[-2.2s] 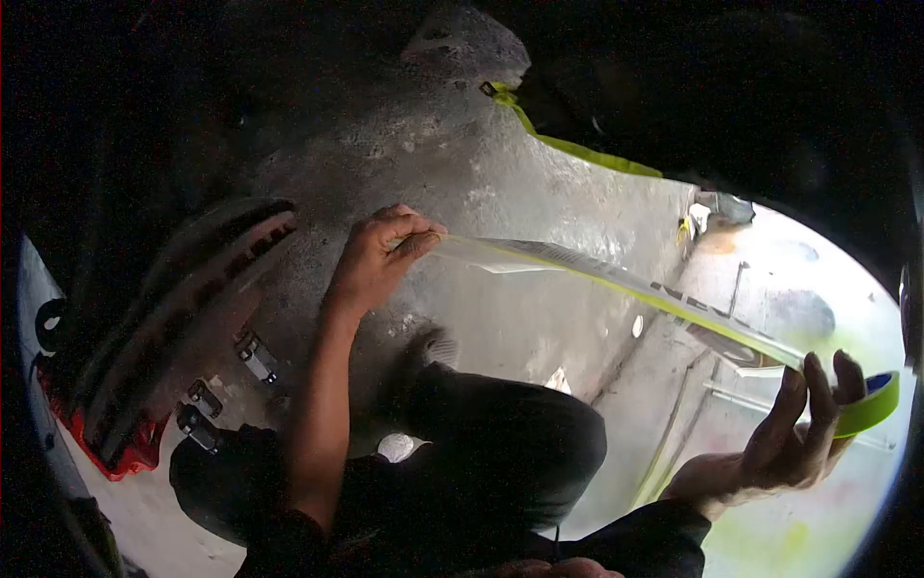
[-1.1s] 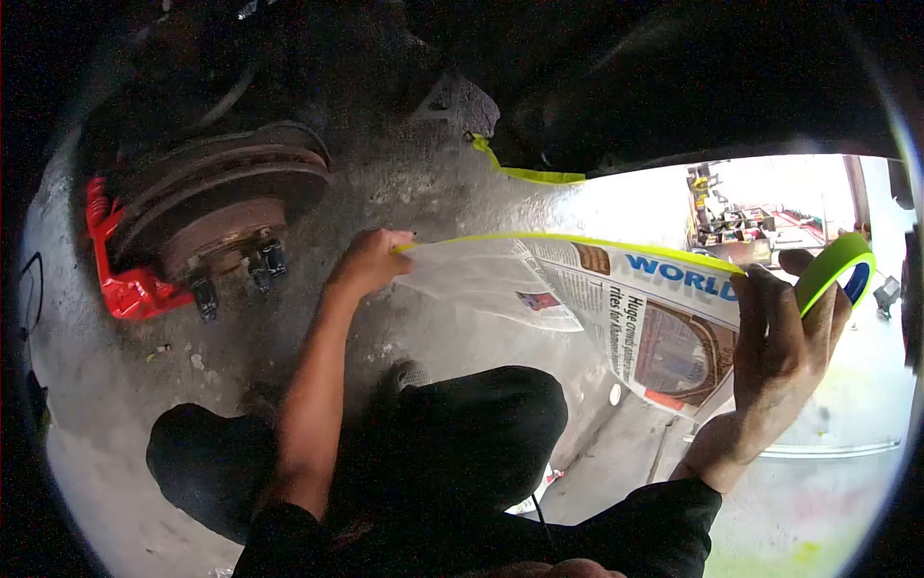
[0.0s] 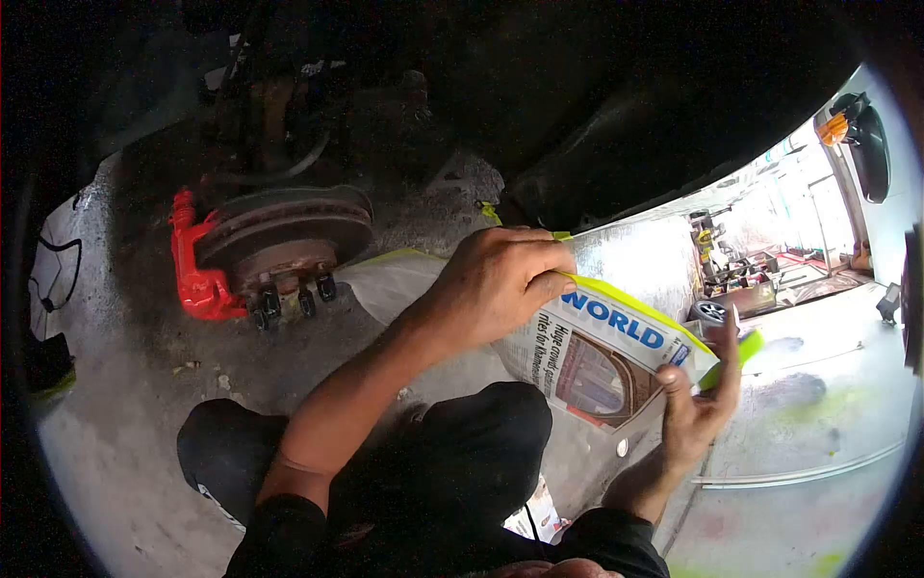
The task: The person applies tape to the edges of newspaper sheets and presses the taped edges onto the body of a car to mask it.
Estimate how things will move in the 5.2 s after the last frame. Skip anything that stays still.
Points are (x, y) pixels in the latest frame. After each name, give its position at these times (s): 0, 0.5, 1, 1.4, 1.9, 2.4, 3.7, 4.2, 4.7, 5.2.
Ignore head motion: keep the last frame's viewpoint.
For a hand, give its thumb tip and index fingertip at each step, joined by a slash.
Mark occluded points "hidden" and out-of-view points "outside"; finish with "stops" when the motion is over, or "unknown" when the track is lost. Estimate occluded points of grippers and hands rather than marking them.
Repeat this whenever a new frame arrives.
newspaper sheet with yellow-green taped edge: (556, 344) (577, 341) (485, 339) (477, 341) (600, 322) (633, 311) (629, 344) (666, 319) (619, 349) (630, 333)
roll of yellow-green masking tape: (735, 357) (731, 315) (697, 383) (676, 335) (783, 294) (822, 294) (801, 337) (745, 376) (601, 458) (518, 518)
left hand: (567, 288)/(560, 275) (561, 308)/(592, 259) (610, 328)/(610, 317) (597, 344)/(597, 335) (508, 272)/(506, 261) (502, 280)/(504, 272) (528, 251)/(529, 244) (747, 269)/(764, 267) (661, 268)/(700, 252) (673, 264)/(692, 260)
right hand: (656, 369)/(731, 317) (695, 340)/(707, 334) (642, 359)/(644, 331) (628, 347)/(634, 329) (737, 299)/(740, 288) (778, 293)/(780, 277) (765, 336)/(769, 336) (729, 360)/(732, 346) (584, 451)/(591, 437) (552, 465)/(567, 464)

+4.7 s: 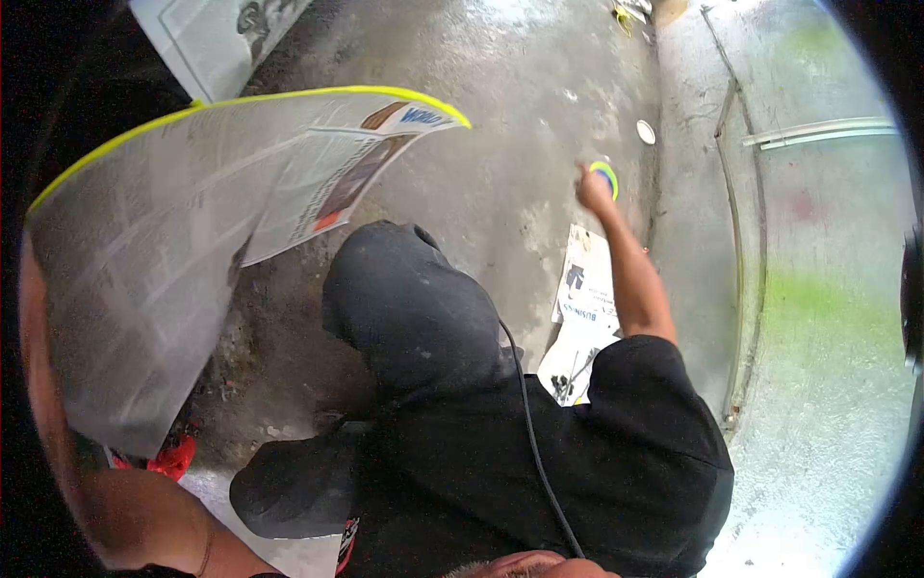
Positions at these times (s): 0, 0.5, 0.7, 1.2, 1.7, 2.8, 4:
newspaper sheet with yellow-green taped edge: (238, 202) (197, 190) (119, 223) (149, 289) (118, 311) (333, 129) (261, 104)
roll of yellow-green masking tape: (602, 182) (568, 298) (568, 298) (568, 298) (568, 298) (568, 298) hidden
right hand: (580, 183)/(577, 162) (553, 225)/(570, 212) (449, 196)/(466, 114) (303, 201)/(303, 150) (301, 203)/(317, 129) outside unknown

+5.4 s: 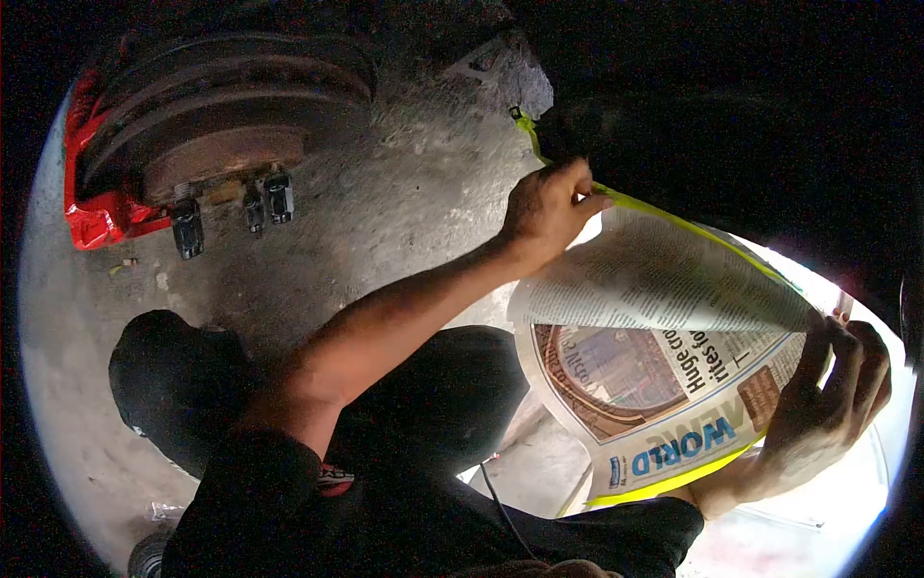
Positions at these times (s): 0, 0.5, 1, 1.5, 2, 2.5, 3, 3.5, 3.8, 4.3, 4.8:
newspaper sheet with yellow-green taped edge: (667, 329) (682, 355) (678, 350) (678, 349) (680, 334) (678, 338) (681, 348) (680, 355) (689, 364) (694, 366) (702, 369)
left hand: (609, 206)/(584, 194) (620, 271)/(647, 230) (619, 259)/(658, 225) (599, 253)/(637, 205) (601, 239)/(632, 190) (632, 258)/(665, 204) (646, 256)/(674, 212) (643, 262)/(675, 216) (654, 272)/(693, 228) (672, 285)/(708, 242) (683, 290)/(723, 243)
right hand: (827, 328)/(837, 323) (840, 337)/(854, 341) (835, 337)/(848, 345) (833, 329)/(845, 335) (828, 328)/(841, 327) (824, 317)/(840, 331) (833, 323)/(850, 333) (842, 323)/(853, 336) (844, 331)/(858, 342) (847, 335)/(859, 350) (843, 337)/(853, 351)

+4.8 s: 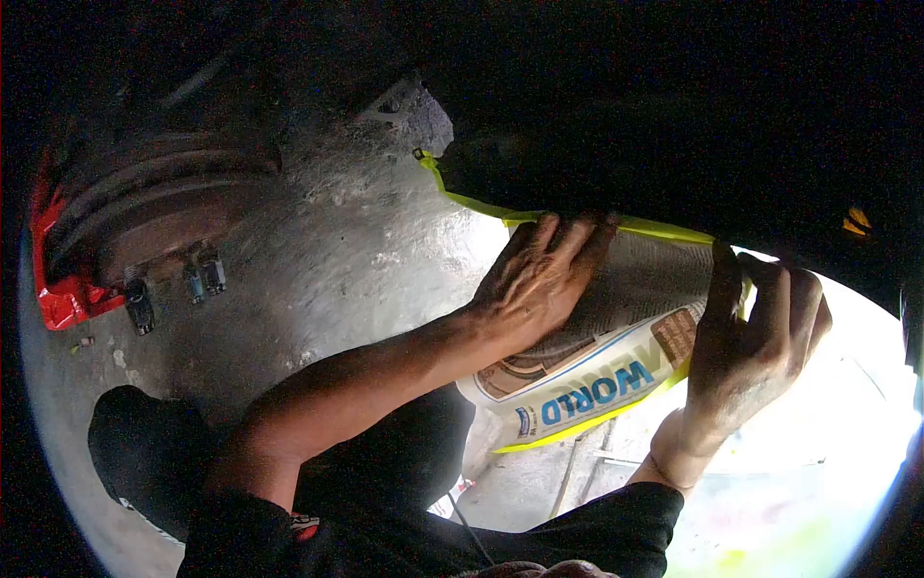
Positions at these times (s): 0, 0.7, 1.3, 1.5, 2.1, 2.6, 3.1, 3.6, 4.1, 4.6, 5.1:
newspaper sheet with yellow-green taped edge: (606, 329) (613, 361) (589, 328) (584, 325) (601, 336) (602, 358) (623, 342) (625, 339) (614, 383) (653, 330) (677, 416)
left hand: (576, 270)/(602, 220) (642, 301)/(674, 237) (524, 271)/(558, 223) (507, 269)/(536, 222) (585, 277)/(624, 226) (646, 281)/(676, 218) (621, 268)/(676, 207) (640, 279)/(680, 210) (650, 302)/(693, 238) (667, 298)/(709, 260) (747, 392)/(752, 376)
right hand: (730, 258)/(744, 266) (736, 258)/(753, 268) (732, 254)/(752, 257) (728, 249)/(748, 252) (734, 249)/(753, 250) (719, 236)/(747, 244) (783, 341)/(783, 315) (636, 480)/(696, 427) (409, 379)/(489, 353) (643, 432)/(669, 428) (705, 474)/(724, 475)

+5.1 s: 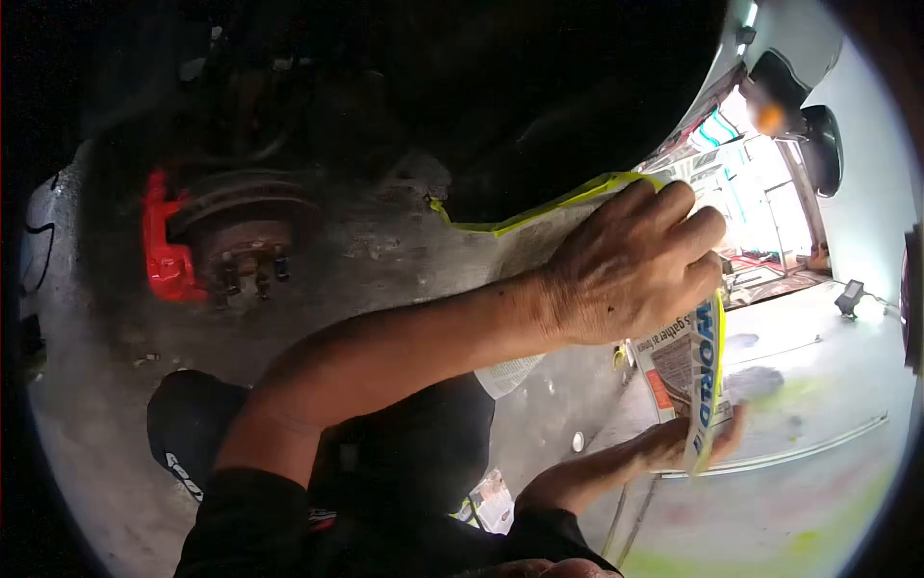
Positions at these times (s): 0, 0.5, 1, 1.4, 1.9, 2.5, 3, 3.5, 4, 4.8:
newspaper sheet with yellow-green taped edge: (657, 347) (625, 337) (639, 354) (667, 313) (690, 276) (648, 315) (612, 288) (595, 272) (593, 278) (609, 285)
left hand: (694, 286)/(692, 269) (695, 215)/(678, 194) (677, 177)/(657, 160) (728, 196)/(710, 179) (695, 198)/(696, 182) (681, 195)/(694, 162) (585, 160)/(579, 98) (599, 179)/(595, 155) (578, 168)/(572, 167) (589, 177)/(575, 168)
right hand: (722, 416)/(749, 418) (482, 491)/(477, 472) (542, 292)/(558, 274) (750, 360)/(719, 310) (697, 274)/(738, 290) unknown

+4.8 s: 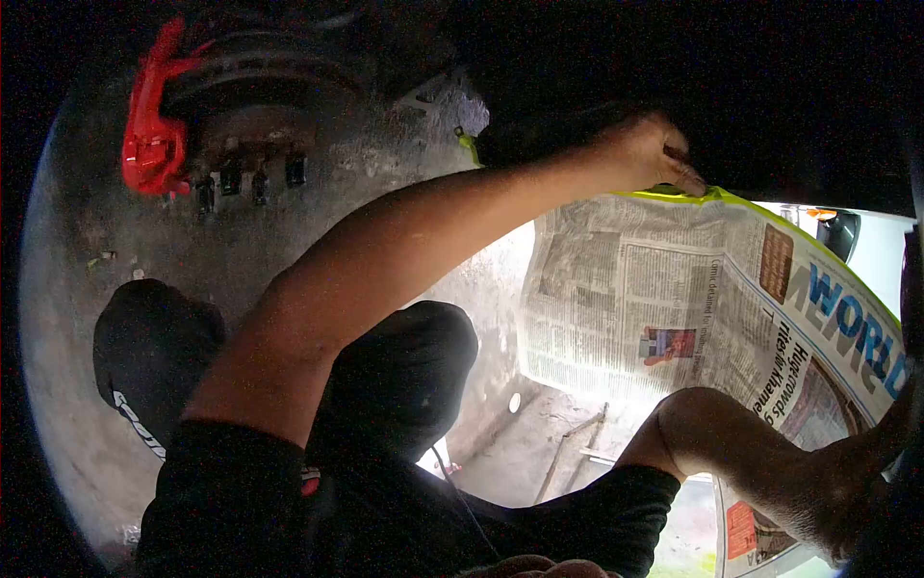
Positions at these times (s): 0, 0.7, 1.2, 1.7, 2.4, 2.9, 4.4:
newspaper sheet with yellow-green taped edge: (715, 325) (708, 322) (718, 325) (732, 328) (731, 333) stops
left hand: (694, 194)/(677, 174) (661, 180)/(669, 165) (675, 257)/(711, 195) (684, 258)/(719, 194) (708, 249)/(722, 187) (738, 200)/(708, 203) (714, 235)/(747, 188)

